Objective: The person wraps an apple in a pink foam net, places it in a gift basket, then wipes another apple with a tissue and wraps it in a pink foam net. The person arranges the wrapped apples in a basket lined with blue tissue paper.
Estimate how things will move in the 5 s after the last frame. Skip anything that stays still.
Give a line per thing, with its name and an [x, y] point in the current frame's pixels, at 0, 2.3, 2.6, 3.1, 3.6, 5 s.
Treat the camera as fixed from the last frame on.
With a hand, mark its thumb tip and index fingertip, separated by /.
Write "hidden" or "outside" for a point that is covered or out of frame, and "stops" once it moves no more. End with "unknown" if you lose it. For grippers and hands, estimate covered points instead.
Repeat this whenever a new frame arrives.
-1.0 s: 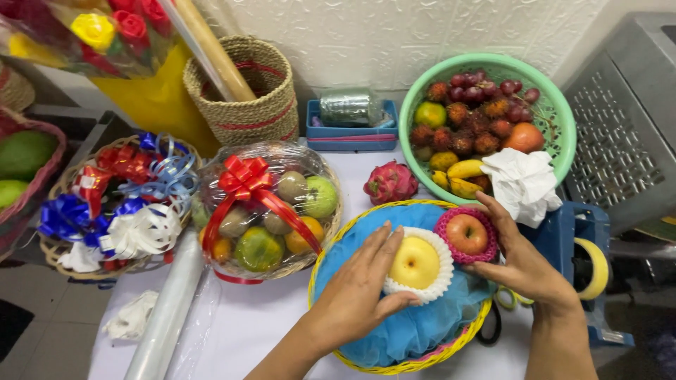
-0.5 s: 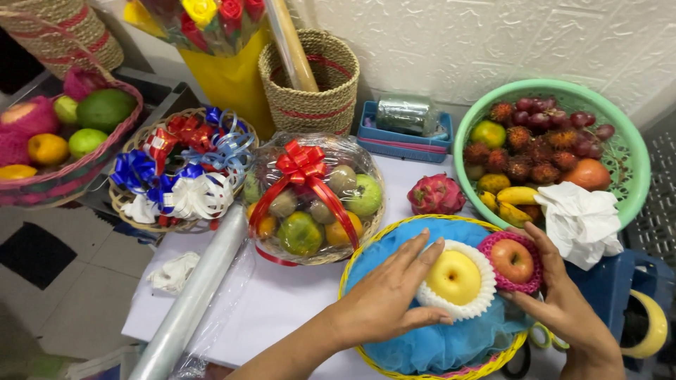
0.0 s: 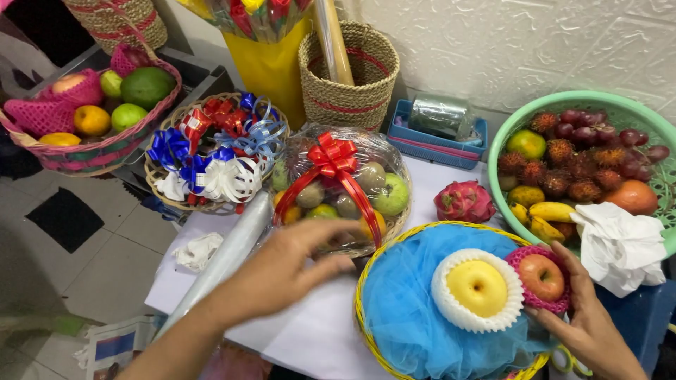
yellow-orange apple: [72, 87] hidden [217, 199] [654, 156] outside outside
pink foam net: [78, 94] hidden [205, 202] [546, 197] outside outside
right hand: [530, 307]/[554, 243] [600, 315]/[629, 255] [590, 332]/[605, 269] [444, 282]/[477, 212] [514, 259]/[567, 214] [634, 182]/[649, 174]

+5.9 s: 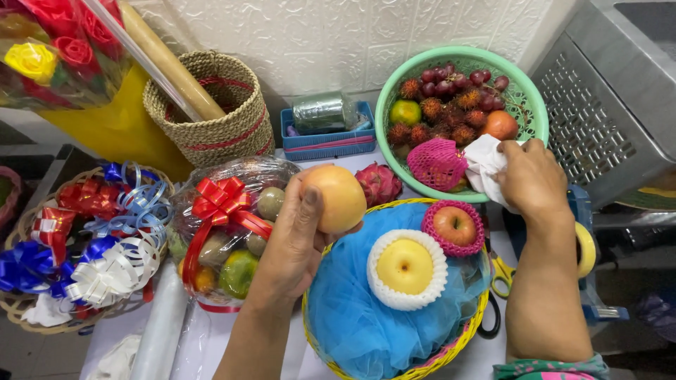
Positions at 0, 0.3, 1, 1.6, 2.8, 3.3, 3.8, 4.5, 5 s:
yellow-orange apple: [332, 199] [315, 175] [293, 180] [282, 191] [283, 193] [281, 195] [282, 194] [276, 192] [273, 196]
white tissue: [487, 167] [489, 172] [406, 140] [358, 205] [344, 158] [353, 187] [339, 191] stops
pink dragon fruit: [377, 185] [377, 185] [377, 185] hidden [365, 178] hidden hidden [336, 169] [325, 169]
left hand: [310, 190]/[329, 172] [306, 186]/[304, 147] [288, 204]/[277, 141] [278, 216]/[266, 147] [282, 218]/[265, 151] [282, 218]/[265, 151] [282, 217]/[265, 151] [276, 216]/[259, 151] [272, 219]/[255, 154]
right hand: [495, 174]/[506, 149] [492, 173]/[509, 145] [442, 142]/[434, 123] [381, 201]/[346, 181] [360, 158]/[358, 147] [356, 175]/[345, 158] [346, 202]/[337, 162] [346, 201]/[350, 163] [340, 201]/[330, 158]

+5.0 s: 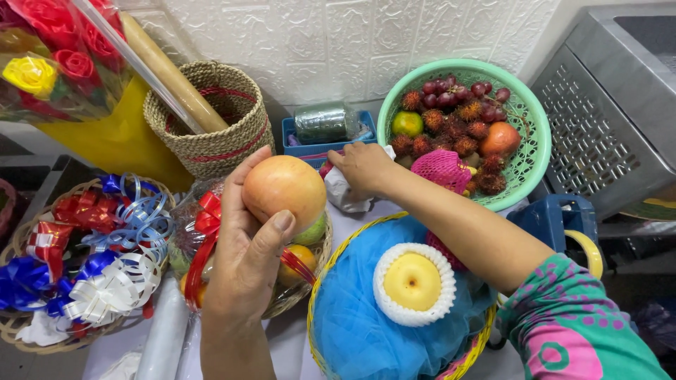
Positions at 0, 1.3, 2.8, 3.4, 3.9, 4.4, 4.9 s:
yellow-orange apple: [284, 194] [360, 220] [386, 222] [385, 213] [389, 221] [414, 236] [413, 218]
white tissue: [344, 190] [393, 207] [438, 167] [427, 192] [424, 186] [460, 173] [471, 171]
left hand: [285, 217]/[265, 153] [363, 230]/[361, 184] [419, 257]/[367, 192] [405, 244]/[377, 177] [406, 245]/[381, 186] [435, 269]/[402, 196] [417, 239]/[387, 181]
right hand: [344, 202]/[333, 158] [396, 242]/[397, 185] [435, 229]/[416, 190] [417, 232]/[404, 217] [426, 223]/[409, 206] [455, 208]/[423, 196] [454, 205]/[422, 180]

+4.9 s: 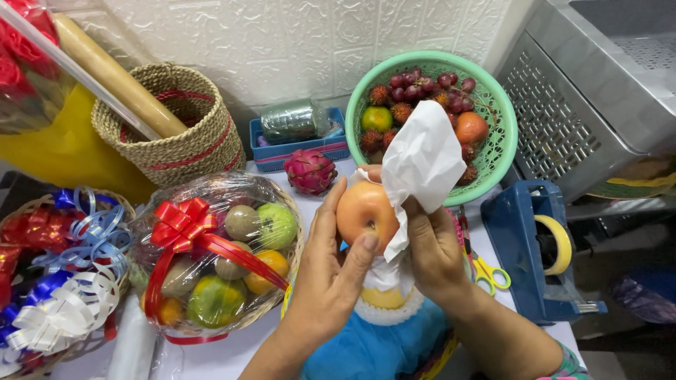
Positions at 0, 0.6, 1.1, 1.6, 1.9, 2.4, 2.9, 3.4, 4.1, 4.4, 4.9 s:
yellow-orange apple: [368, 215] [338, 242] [350, 208] [342, 221] [340, 231] [365, 211] [351, 210] [356, 219] [367, 224] [361, 223] [363, 234]
white tissue: [420, 166] [356, 202] [391, 159] [362, 182] [359, 191] [397, 191] [373, 174] [376, 175] [382, 174] [382, 179] [381, 188]
left hand: [368, 236]/[342, 180] [351, 264]/[327, 184] [336, 214]/[330, 190] [355, 245]/[330, 180] [359, 258]/[329, 183] [355, 243]/[336, 189] [372, 246]/[325, 174] [366, 255]/[343, 192] [373, 263]/[347, 190] [366, 257]/[345, 188] [385, 262]/[349, 193]
right hand: [405, 201]/[377, 177] [365, 231]/[346, 214] [382, 184]/[353, 166] [357, 214]/[351, 207] [350, 230]/[356, 213] [385, 170]/[353, 175] [356, 210]/[346, 173] [372, 190]/[348, 190] [383, 180]/[361, 178] [375, 198]/[348, 182] [372, 207]/[349, 196]

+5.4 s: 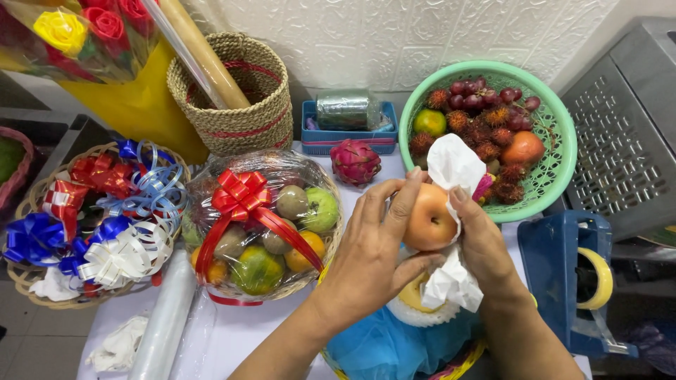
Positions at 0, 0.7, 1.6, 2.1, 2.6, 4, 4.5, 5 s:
yellow-orange apple: [428, 217] [418, 213] [428, 223] [436, 201] [418, 204] [423, 210] [421, 214] [430, 208]
white tissue: [456, 177] [447, 177] [452, 186] [467, 190] [462, 185] [493, 198] [472, 186] [482, 188]
left hand: [442, 254]/[419, 175] [434, 253]/[403, 173] [432, 256]/[421, 187] [420, 233]/[412, 173] [417, 235]/[401, 167] [425, 226]/[410, 189] [423, 242]/[413, 178] [425, 233]/[409, 177]
right hand: [454, 186]/[422, 177] [443, 190]/[409, 170] [453, 183]/[419, 184] [470, 175]/[432, 160] [416, 217]/[427, 164] [470, 227]/[454, 167] [453, 201]/[425, 174] [448, 213]/[430, 175]

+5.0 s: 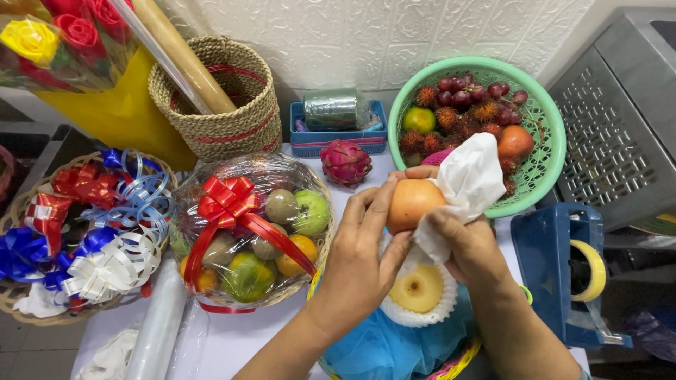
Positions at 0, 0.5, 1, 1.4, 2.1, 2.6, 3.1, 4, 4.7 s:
yellow-orange apple: [415, 207] [421, 216] [419, 218] [411, 214] [434, 233] [421, 223] [426, 225] [406, 232] [412, 240]
white tissue: [466, 185] [459, 188] [464, 182] [449, 196] [464, 185] [470, 186] [468, 172] [487, 233] [491, 229]
left hand: [410, 232]/[392, 177] [417, 240]/[415, 195] [422, 254]/[406, 182] [405, 254]/[405, 181] [419, 258]/[425, 205] [436, 263]/[418, 192] [430, 263]/[401, 185] [402, 227]/[406, 193] [418, 262]/[410, 199]
right hand: [432, 212]/[414, 174] [434, 216]/[406, 183] [449, 189]/[412, 174] [405, 226]/[406, 185] [452, 202]/[408, 173] [440, 195]/[418, 177] [435, 195]/[426, 168] [440, 248]/[421, 194] [447, 237]/[414, 191]

